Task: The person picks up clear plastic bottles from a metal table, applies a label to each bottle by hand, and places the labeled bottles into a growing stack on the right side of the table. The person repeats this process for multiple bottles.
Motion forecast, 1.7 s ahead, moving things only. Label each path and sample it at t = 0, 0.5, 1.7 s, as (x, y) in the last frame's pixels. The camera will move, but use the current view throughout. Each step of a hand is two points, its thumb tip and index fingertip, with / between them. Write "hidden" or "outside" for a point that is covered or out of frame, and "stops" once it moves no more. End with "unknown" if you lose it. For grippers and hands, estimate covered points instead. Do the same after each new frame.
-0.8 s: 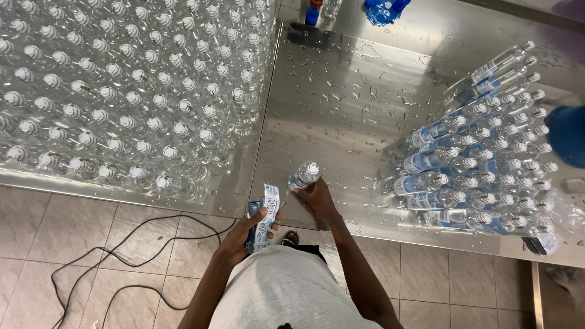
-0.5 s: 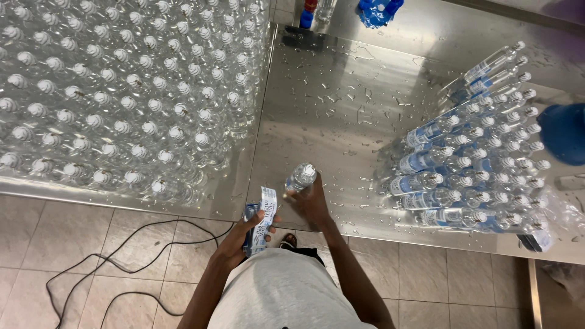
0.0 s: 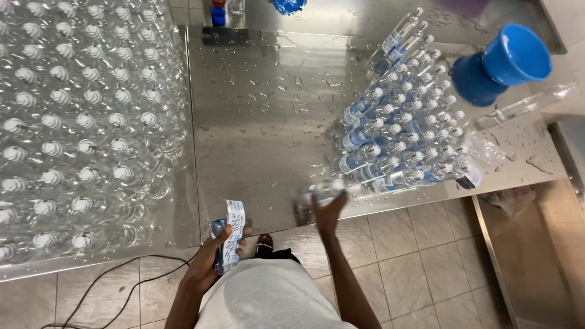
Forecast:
labeled clear plastic bottle: (324, 193) (385, 185) (365, 190)
stack of blue and white labels: (229, 238) (234, 235) (194, 256)
clear plastic bottle with white cap: (142, 181) (142, 181) (233, 194)
left hand: (230, 227)/(244, 222) (235, 227)/(248, 221) (189, 250)/(208, 235)
right hand: (312, 193)/(344, 187) (375, 182)/(406, 187) (224, 201)/(242, 181)

